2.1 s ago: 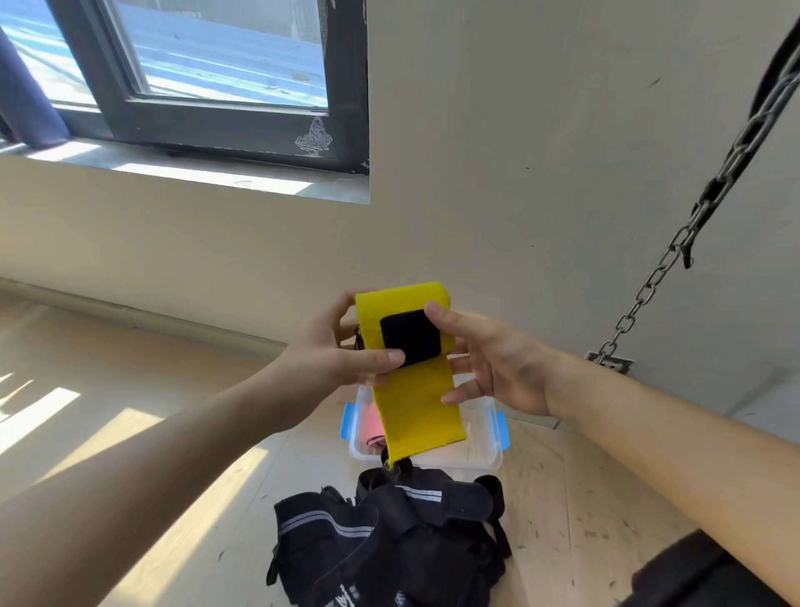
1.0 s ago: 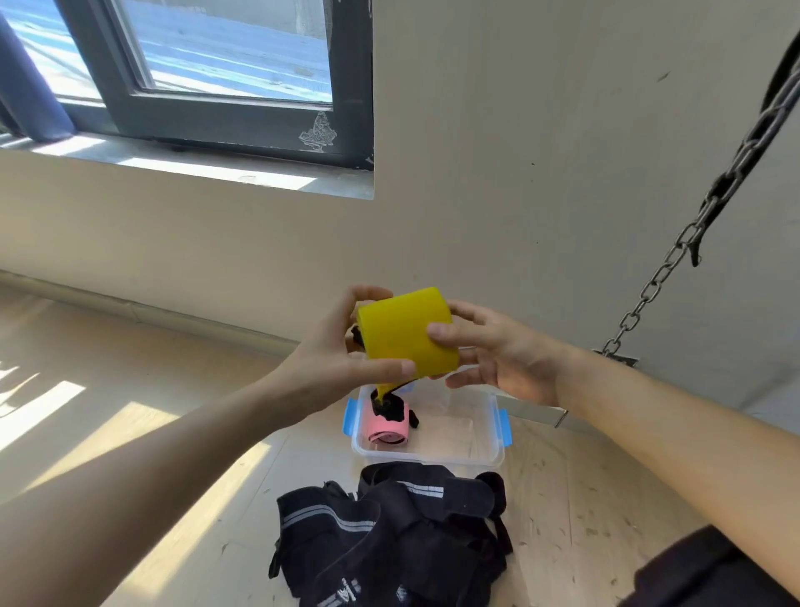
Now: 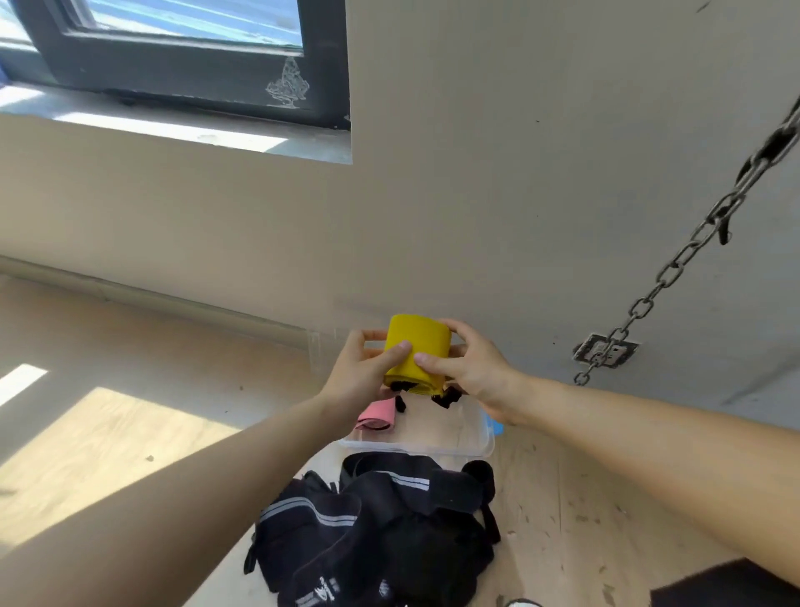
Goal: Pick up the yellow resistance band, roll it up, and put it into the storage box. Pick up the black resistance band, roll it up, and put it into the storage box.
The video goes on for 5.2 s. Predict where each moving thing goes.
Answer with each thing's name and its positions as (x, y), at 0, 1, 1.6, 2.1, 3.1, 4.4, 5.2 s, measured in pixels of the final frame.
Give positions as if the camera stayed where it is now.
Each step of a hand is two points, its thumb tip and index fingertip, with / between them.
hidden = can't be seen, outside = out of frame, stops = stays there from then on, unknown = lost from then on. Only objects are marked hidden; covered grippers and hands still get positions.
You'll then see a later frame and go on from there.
yellow resistance band: (416, 352) (404, 402) (402, 403) (407, 426) stops
black band with grey stripes: (408, 482) (408, 482) (408, 482) (406, 481) (424, 448) (447, 380) (349, 430)
plain black band with yellow logo: hidden hidden hidden hidden hidden (480, 438) (406, 427)
left hand: (412, 346)/(394, 339) (376, 449)/(373, 449) (378, 445)/(375, 441) (378, 508)/(364, 482) (361, 516)/(376, 477) (440, 424)/(438, 439) (362, 353)/(372, 378)
right hand: (409, 358)/(428, 324) (417, 406)/(431, 387) (422, 416)/(424, 392) (450, 501)/(435, 463) (479, 391)/(470, 395) (484, 327)/(484, 325) (393, 380)/(427, 334)

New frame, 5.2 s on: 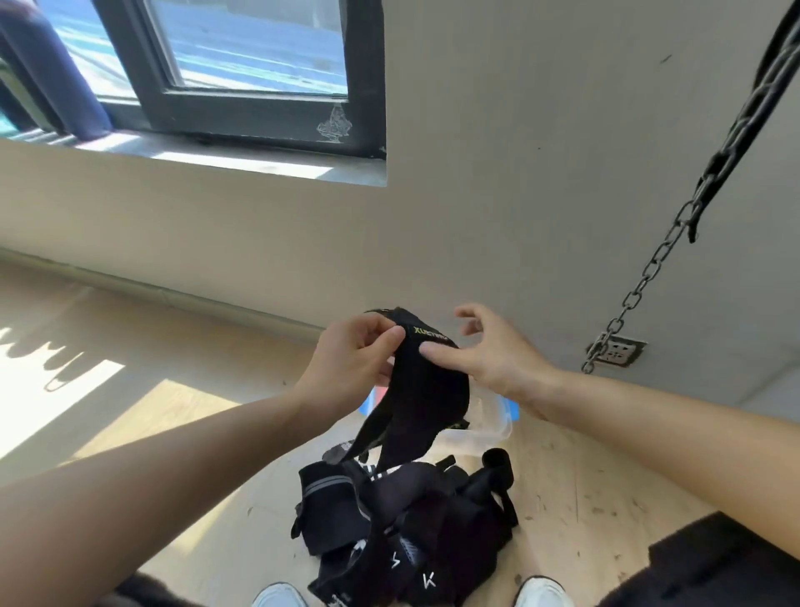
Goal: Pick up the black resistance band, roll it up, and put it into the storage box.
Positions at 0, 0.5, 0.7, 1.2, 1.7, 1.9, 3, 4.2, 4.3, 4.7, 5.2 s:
black band with grey stripes: (385, 394) (392, 386) (380, 365) (363, 360) (330, 358) (368, 364) (379, 380) (366, 392) (369, 402) (378, 439) (392, 421)
plain black band with yellow logo: (431, 388) (441, 406) (470, 380) (525, 352) (539, 357) (520, 370) (456, 392) (456, 338) (457, 337) (478, 348) (473, 371)
left hand: (397, 329)/(405, 347) (394, 350)/(410, 336) (353, 339)/(382, 348) (355, 335)/(350, 354) (339, 313)/(337, 331) (369, 326)/(368, 344) (398, 334)/(398, 350) (411, 345)/(395, 329) (431, 358)/(420, 314) (432, 402)/(418, 402) (404, 368)/(421, 359)
right hand: (421, 349)/(448, 319) (422, 358)/(447, 375) (463, 344)/(475, 354) (500, 305)/(501, 306) (530, 323)/(518, 311) (513, 337)/(487, 323) (437, 338)/(438, 347) (475, 287)/(475, 286) (470, 289)/(471, 286) (491, 285)/(497, 286) (486, 297)/(484, 296)

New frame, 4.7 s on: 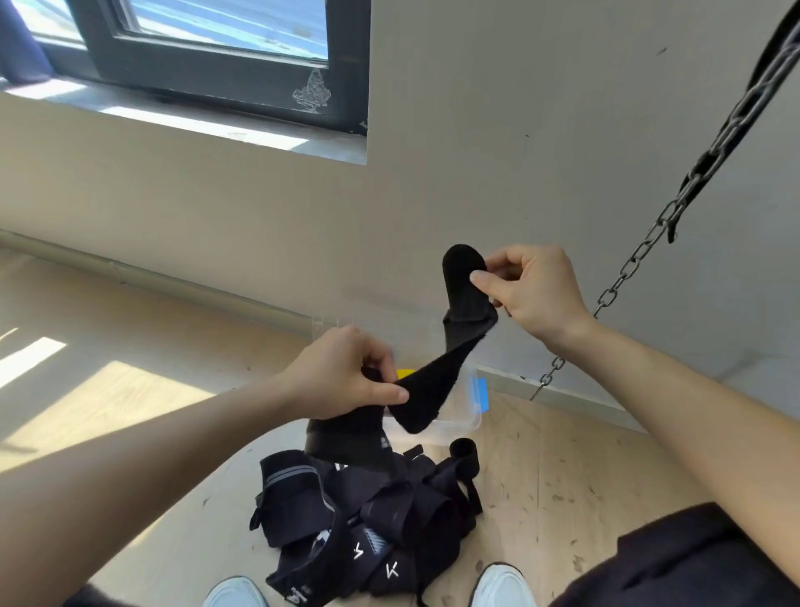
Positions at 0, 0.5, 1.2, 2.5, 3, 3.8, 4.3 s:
black band with grey stripes: (346, 432) (362, 413) (370, 408) (364, 395) (362, 385) (369, 381) (377, 371)
plain black band with yellow logo: (455, 340) (449, 364) (421, 321) (389, 364) (393, 379) (409, 387) (455, 405)
left hand: (405, 395)/(390, 394) (377, 359)/(395, 350) (368, 367)/(378, 337) (373, 357)/(382, 324) (390, 344)/(384, 302) (402, 365)/(406, 346) (379, 374)/(398, 360)
right hand: (472, 275)/(478, 276) (466, 287)/(464, 286) (437, 306)/(432, 299) (410, 366)/(393, 360) (404, 350)/(395, 336) (411, 331)/(408, 312) (454, 313)/(452, 327)

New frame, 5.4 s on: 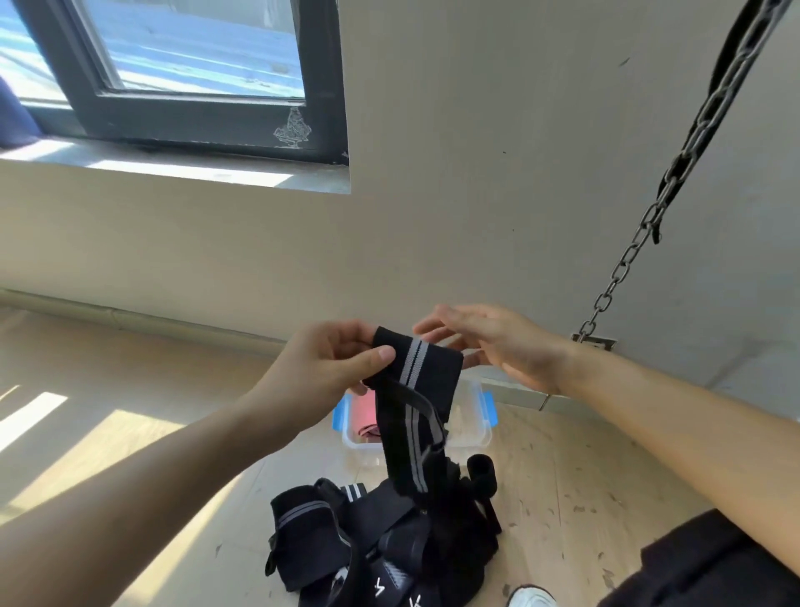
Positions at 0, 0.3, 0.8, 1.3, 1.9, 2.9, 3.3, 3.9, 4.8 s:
black band with grey stripes: (412, 394) (396, 376) (401, 387) (397, 394) (394, 388) (392, 385) (393, 383) (392, 385) (397, 388)
left hand: (384, 352)/(394, 354) (371, 333)/(381, 331) (390, 343)/(388, 321) (381, 334)/(383, 341) (376, 342)/(376, 330) (375, 338)/(378, 326) (374, 349)/(379, 333) (379, 349)/(380, 335) (386, 334)/(391, 339)
right hand: (434, 311)/(416, 328) (408, 374)/(397, 317) (414, 333)/(399, 332) (416, 335)/(402, 326) (413, 328)/(402, 322) (414, 319)/(405, 323) (412, 332)/(398, 322) (405, 346)/(398, 314) (409, 351)/(401, 327)

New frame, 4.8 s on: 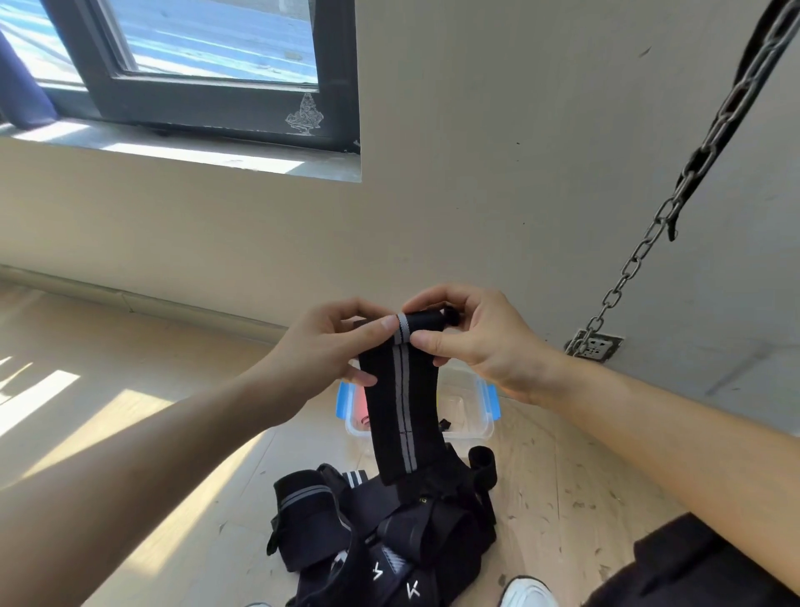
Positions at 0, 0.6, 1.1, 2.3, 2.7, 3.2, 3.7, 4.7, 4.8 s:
black band with grey stripes: (402, 375) (398, 368) (402, 361) (399, 356) (398, 352) (401, 356) (394, 351) (404, 356) (406, 356)
plain black band with yellow logo: hidden hidden hidden (394, 460) (380, 455) (388, 463) (379, 463) (397, 412) (400, 412)
left hand: (393, 321)/(397, 327) (389, 331)/(385, 306) (393, 308)/(412, 316) (385, 305)/(396, 319) (397, 333)/(396, 304) (392, 306)/(406, 319) (390, 337)/(386, 292) (382, 318)/(392, 304) (386, 328)/(393, 301)
right hand: (416, 339)/(408, 315) (420, 292)/(394, 322) (422, 310)/(409, 299) (415, 328)/(410, 296) (423, 295)/(399, 316) (418, 329)/(411, 298) (415, 318)/(405, 307) (421, 293)/(399, 304) (425, 290)/(402, 307)

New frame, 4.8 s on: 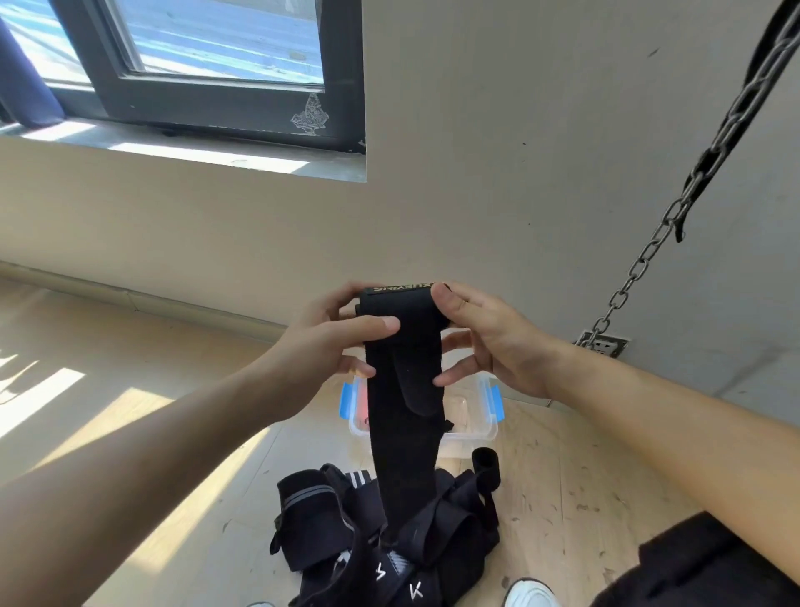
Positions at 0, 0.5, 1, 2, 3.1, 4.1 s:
plain black band with yellow logo: (405, 413) (409, 361) (406, 360) (399, 353) (391, 348) (398, 340)
left hand: (392, 328)/(399, 301) (398, 305)/(418, 305) (404, 346)/(405, 303) (400, 359)/(401, 305) (386, 297)/(394, 300) (393, 333)/(398, 318)
right hand: (431, 290)/(407, 307) (424, 327)/(421, 287) (425, 312)/(402, 313) (425, 303)/(402, 318) (421, 337)/(404, 297) (422, 356)/(406, 306)

